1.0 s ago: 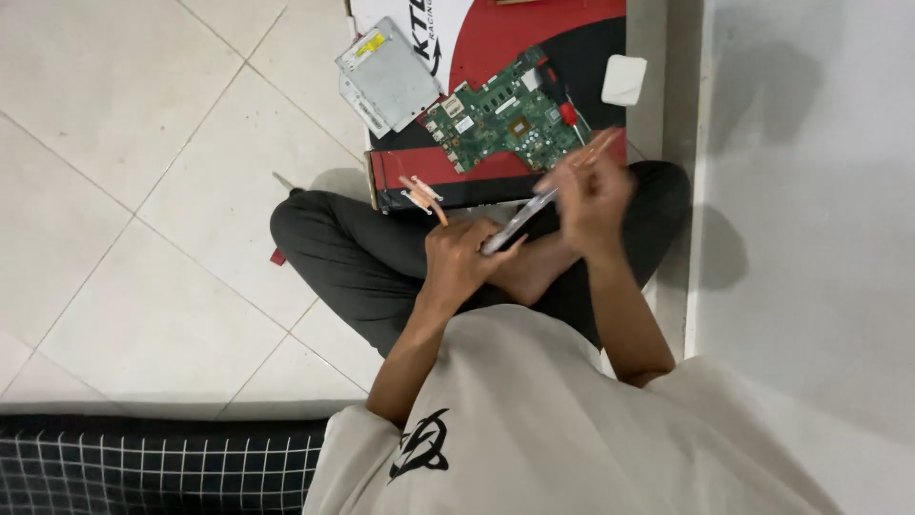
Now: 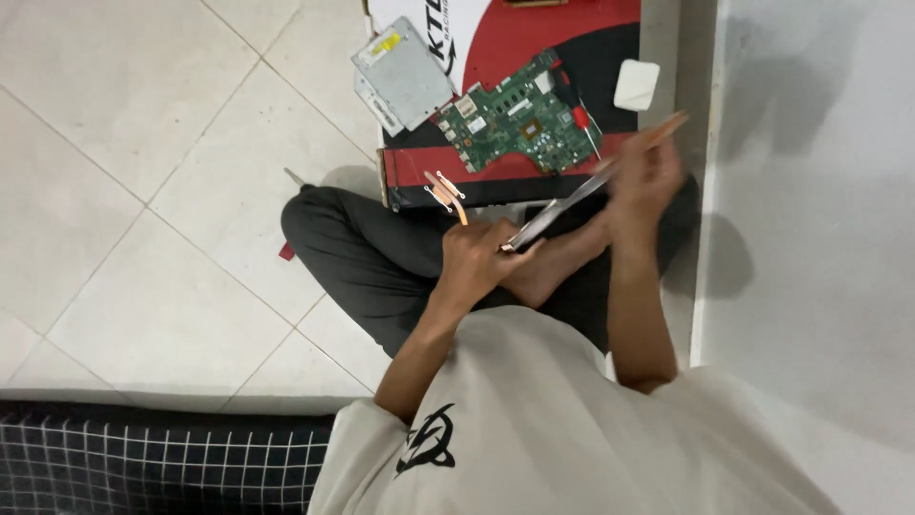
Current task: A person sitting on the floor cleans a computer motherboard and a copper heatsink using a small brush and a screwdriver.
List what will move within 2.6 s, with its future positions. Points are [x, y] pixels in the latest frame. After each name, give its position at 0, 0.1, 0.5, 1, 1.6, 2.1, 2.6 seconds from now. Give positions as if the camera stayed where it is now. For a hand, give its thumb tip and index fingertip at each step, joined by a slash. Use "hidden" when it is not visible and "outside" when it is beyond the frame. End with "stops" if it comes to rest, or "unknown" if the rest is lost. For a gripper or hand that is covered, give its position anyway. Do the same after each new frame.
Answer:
copper heatsink with fin assembly: [462, 216] [459, 217] [453, 219] [458, 217] [463, 216] [459, 216] [443, 208]
toothbrush with orange handle: [623, 157] [586, 169] [626, 150] [629, 153] [628, 162] [634, 168] [679, 159]
left hand: [536, 240]/[513, 240] [534, 240]/[512, 240] [529, 242]/[503, 240] [532, 242]/[505, 240] [540, 249]/[514, 241] [531, 240]/[504, 241] [512, 229]/[496, 225]
right hand: [646, 135]/[638, 138] [584, 158]/[585, 164] [638, 128]/[628, 135] [657, 117]/[643, 130] [631, 143]/[619, 156] [677, 134]/[651, 148] [727, 136]/[719, 135]

